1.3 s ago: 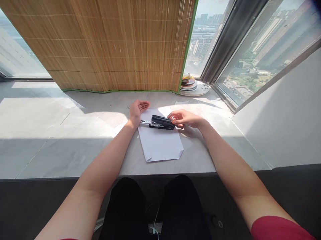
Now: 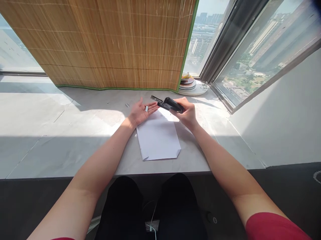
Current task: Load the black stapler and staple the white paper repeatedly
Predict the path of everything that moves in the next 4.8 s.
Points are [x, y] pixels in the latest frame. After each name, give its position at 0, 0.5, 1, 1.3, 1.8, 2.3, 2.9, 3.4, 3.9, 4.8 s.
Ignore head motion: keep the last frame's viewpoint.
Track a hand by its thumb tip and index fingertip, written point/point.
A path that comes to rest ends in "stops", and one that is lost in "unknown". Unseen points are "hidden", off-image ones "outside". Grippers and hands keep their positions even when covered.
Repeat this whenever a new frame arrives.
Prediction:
black stapler: [171, 105] [160, 127] [160, 127] [160, 127] [160, 127] [167, 113] [169, 111] [169, 111] [170, 111] [159, 115]
short silver staple strip: [146, 109] [152, 110] [180, 106] [192, 104] hidden hidden hidden hidden hidden hidden
thin silver staple strip: [127, 105] [127, 105] [127, 105] hidden hidden hidden [156, 110] [157, 110] hidden hidden
left hand: [145, 96]/[156, 103] [149, 96]/[162, 105] [148, 95]/[157, 98] [131, 100]/[132, 100] [132, 103]/[134, 103] [145, 99]/[147, 98] [158, 110]/[158, 111] [157, 110]/[157, 112] [157, 111]/[158, 112] [139, 92]/[146, 94]
right hand: [168, 110]/[166, 104] [160, 120]/[154, 116] [164, 111]/[159, 108] [188, 105]/[186, 101] [178, 105]/[174, 102] [166, 115]/[163, 108] [169, 113]/[165, 106] [169, 114]/[165, 106] [170, 113]/[166, 106] [158, 119]/[156, 109]

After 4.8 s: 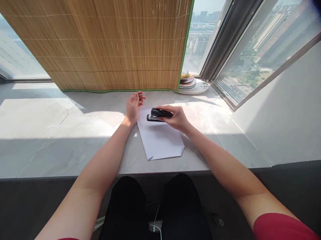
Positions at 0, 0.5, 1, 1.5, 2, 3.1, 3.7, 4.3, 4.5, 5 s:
black stapler: [160, 115] [168, 125] [188, 130] [188, 130] [188, 130] [144, 133] [134, 134] [149, 128] [158, 127] [153, 126]
white paper with folded corners: [160, 137] [174, 136] [192, 139] [192, 139] [192, 139] [150, 143] [144, 143] [156, 138] [163, 137] [161, 138]
short silver staple strip: hidden [186, 104] [186, 104] [186, 104] [186, 104] [143, 105] [132, 106] hidden hidden hidden
left hand: [139, 93]/[146, 94] [131, 90]/[137, 96] [131, 92]/[134, 96] [126, 89]/[133, 96] [129, 90]/[135, 96] [110, 94]/[115, 99] [110, 95]/[113, 98] [127, 91]/[130, 98] [135, 91]/[137, 99] [145, 92]/[145, 102]
right hand: [158, 118]/[155, 109] [167, 129]/[162, 122] [203, 114]/[208, 121] [203, 118]/[209, 123] [201, 117]/[203, 121] [141, 114]/[144, 105] [167, 108]/[167, 114] [154, 123]/[148, 119] [162, 120]/[156, 117] [153, 132]/[148, 122]

